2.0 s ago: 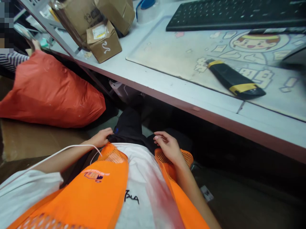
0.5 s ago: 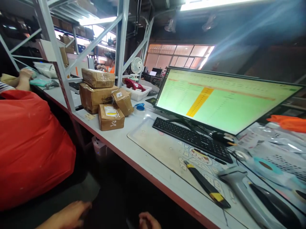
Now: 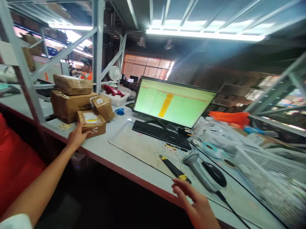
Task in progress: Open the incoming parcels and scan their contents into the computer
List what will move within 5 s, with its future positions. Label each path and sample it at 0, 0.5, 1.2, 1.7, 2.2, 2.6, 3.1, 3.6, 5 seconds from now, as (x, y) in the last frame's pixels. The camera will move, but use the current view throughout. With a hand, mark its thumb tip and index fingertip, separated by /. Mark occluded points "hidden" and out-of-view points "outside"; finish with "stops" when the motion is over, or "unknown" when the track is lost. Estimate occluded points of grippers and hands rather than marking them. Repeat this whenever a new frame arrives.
cardboard parcel with yellow-striped label: (92, 123) (108, 131) (136, 144) (136, 144) (136, 147) (132, 146) (135, 147) (135, 146) (127, 135)
grey barcode scanner: (200, 170) (207, 170) (205, 171) (170, 191) (198, 160) (201, 171) stops
black and yellow utility knife: (175, 170) (175, 170) (175, 170) (175, 170) (175, 170) (175, 170) (175, 170) (175, 170) (148, 148)
right hand: (172, 188)/(168, 183) (214, 174)/(216, 171) (200, 177)/(200, 174) (172, 208)/(166, 186) (197, 167)/(204, 165) (184, 144)/(185, 140) (175, 141)/(178, 141) (176, 141)/(176, 139) (150, 144)/(145, 141)

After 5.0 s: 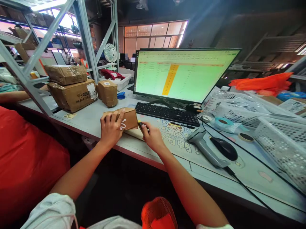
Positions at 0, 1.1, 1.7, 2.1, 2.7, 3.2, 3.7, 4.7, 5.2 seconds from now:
cardboard parcel with yellow-striped label: (123, 120) (114, 123) (125, 126) stops
black and yellow utility knife: (143, 129) (173, 127) (155, 126) (155, 123) (159, 123) (107, 113) (110, 113) (180, 149) (180, 149)
left hand: (120, 125)/(124, 110) (101, 124)/(96, 115) (114, 133)/(113, 120) (114, 133)/(114, 122) (114, 133)/(112, 120) (113, 133)/(112, 119) (112, 133)/(111, 118) (121, 126)/(119, 116) (120, 125)/(120, 119)
right hand: (143, 125)/(139, 122) (165, 118)/(165, 115) (144, 115)/(147, 123) (147, 115)/(148, 122) (149, 118)/(155, 125) (106, 114)/(111, 111) (111, 114)/(116, 113) (154, 143)/(151, 141) unknown

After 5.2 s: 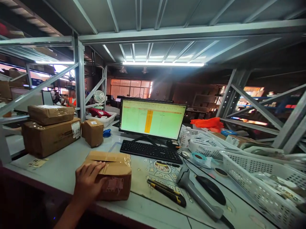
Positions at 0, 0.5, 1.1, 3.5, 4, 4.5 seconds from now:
light blue and white product box: hidden hidden (108, 160) hidden hidden (127, 163)

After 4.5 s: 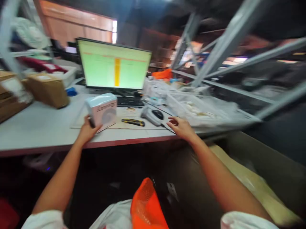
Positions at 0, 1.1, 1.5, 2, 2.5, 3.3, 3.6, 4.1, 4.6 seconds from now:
grey barcode scanner: (151, 116) (133, 101) (139, 110) (142, 111) stops
light blue and white product box: (102, 111) (108, 123) (103, 116) (100, 121) (98, 122) stops
left hand: (101, 125)/(91, 116) (92, 132)/(95, 117) (96, 119)/(88, 104) (97, 128)/(90, 125) (97, 128)/(89, 125) (97, 129)/(90, 128) (97, 128)/(90, 128) stops
right hand: (166, 122)/(166, 118) (131, 107)/(138, 107) (138, 114)/(140, 112) (154, 114)/(155, 109) stops

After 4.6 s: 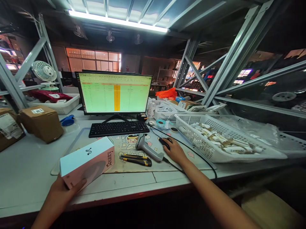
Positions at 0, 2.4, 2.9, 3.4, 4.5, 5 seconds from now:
cardboard parcel with white number sticker: (42, 123) (42, 123) (42, 123) (38, 123) (87, 154) (88, 153)
grey barcode scanner: (148, 149) (148, 149) (148, 149) (148, 149) (139, 151) hidden
right hand: (164, 145)/(162, 138) (93, 154)/(105, 148) unknown

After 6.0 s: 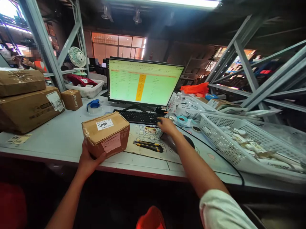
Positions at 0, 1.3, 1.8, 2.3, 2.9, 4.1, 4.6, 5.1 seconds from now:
cardboard parcel with white number sticker: (106, 135) (120, 131) (118, 134) (118, 134) (98, 139) (112, 154) (115, 149) (107, 144)
black and yellow utility knife: (148, 146) (153, 128) (146, 123) (150, 134) (132, 136) (113, 150) (112, 144) (154, 138)
left hand: (105, 151)/(90, 138) (113, 138)/(99, 118) (108, 142)/(98, 123) (109, 141)/(99, 123) (105, 144)/(106, 121) (99, 162)/(89, 132) (98, 159)/(94, 128) (93, 147)/(91, 127)
right hand: (160, 123)/(159, 120) (150, 123)/(145, 121) (142, 126)/(139, 117) (146, 136)/(141, 126) (131, 138)/(127, 121) (133, 141)/(112, 134) (137, 137)/(116, 134) (163, 142)/(150, 136)

